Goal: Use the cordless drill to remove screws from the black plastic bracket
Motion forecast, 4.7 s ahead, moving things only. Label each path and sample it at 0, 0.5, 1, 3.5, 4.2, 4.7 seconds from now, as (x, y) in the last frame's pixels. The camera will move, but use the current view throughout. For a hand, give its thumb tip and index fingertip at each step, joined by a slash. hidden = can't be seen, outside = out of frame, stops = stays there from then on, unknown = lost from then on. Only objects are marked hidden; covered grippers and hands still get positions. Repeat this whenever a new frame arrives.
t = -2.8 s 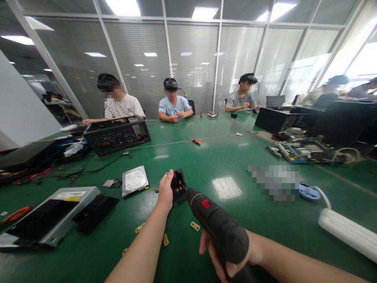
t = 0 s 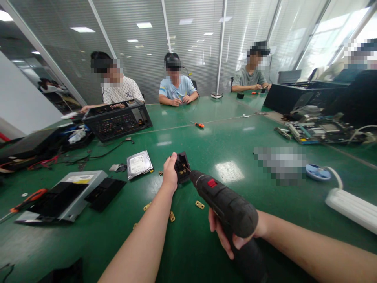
black cordless drill: (232, 210) (232, 209) (231, 209) (228, 202) (234, 182) (236, 184)
right hand: (242, 258)/(212, 230) (242, 259)/(211, 231) (241, 260)/(210, 231) (219, 241)/(211, 218) (218, 195)/(210, 176) (220, 204)/(210, 182)

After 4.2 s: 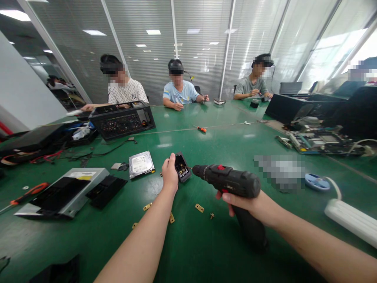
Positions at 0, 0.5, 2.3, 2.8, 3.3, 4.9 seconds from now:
right hand: (220, 197)/(212, 179) (222, 207)/(211, 185) (221, 207)/(216, 197) (220, 208)/(222, 204) (220, 208)/(221, 203) (219, 209)/(217, 202)

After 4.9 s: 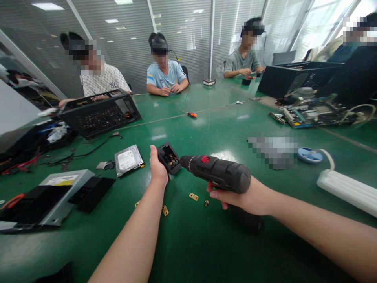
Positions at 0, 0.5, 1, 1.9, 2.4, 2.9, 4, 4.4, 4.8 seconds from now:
right hand: (209, 199)/(208, 191) (214, 196)/(198, 178) (216, 195)/(208, 189) (217, 195)/(212, 191) (216, 197)/(213, 192) (216, 197)/(209, 190) (217, 197)/(207, 191) (216, 196)/(211, 192) (217, 195)/(206, 188)

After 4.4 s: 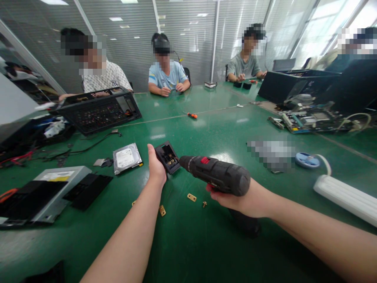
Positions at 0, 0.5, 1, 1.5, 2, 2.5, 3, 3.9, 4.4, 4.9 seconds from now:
left hand: (148, 143)/(167, 146) (147, 143)/(167, 146) (152, 142)/(165, 148) (151, 143)/(165, 148) (151, 143)/(165, 147) (152, 142)/(166, 147) (148, 142)/(167, 146) (153, 142)/(166, 147) (159, 144)/(165, 148) unknown
right hand: (215, 197)/(209, 193) (216, 196)/(205, 189) (214, 195)/(204, 185) (214, 194)/(207, 189) (214, 193)/(209, 190) (214, 195)/(208, 191) (214, 198)/(200, 184) (214, 197)/(208, 194) (212, 198)/(203, 189) (212, 195)/(210, 193)

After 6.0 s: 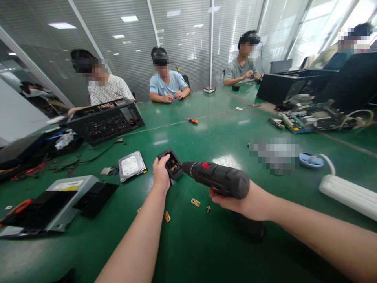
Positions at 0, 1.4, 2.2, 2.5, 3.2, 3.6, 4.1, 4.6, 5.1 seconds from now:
right hand: (215, 200)/(213, 197) (214, 199)/(214, 198) (215, 202)/(206, 192) (218, 202)/(215, 199) (218, 201)/(217, 198) (218, 203)/(218, 198) (215, 206)/(204, 189) (213, 214)/(201, 193) (211, 218)/(213, 208)

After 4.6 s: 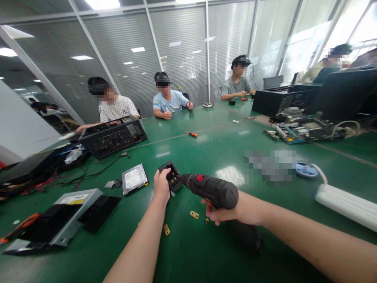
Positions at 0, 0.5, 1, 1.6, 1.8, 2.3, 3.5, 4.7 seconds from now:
right hand: (209, 224)/(199, 204) (208, 228)/(210, 219) (211, 228)/(209, 217) (212, 227)/(215, 214) (212, 227)/(212, 214) (211, 228)/(211, 213) (212, 224)/(199, 204) (213, 222)/(210, 213)

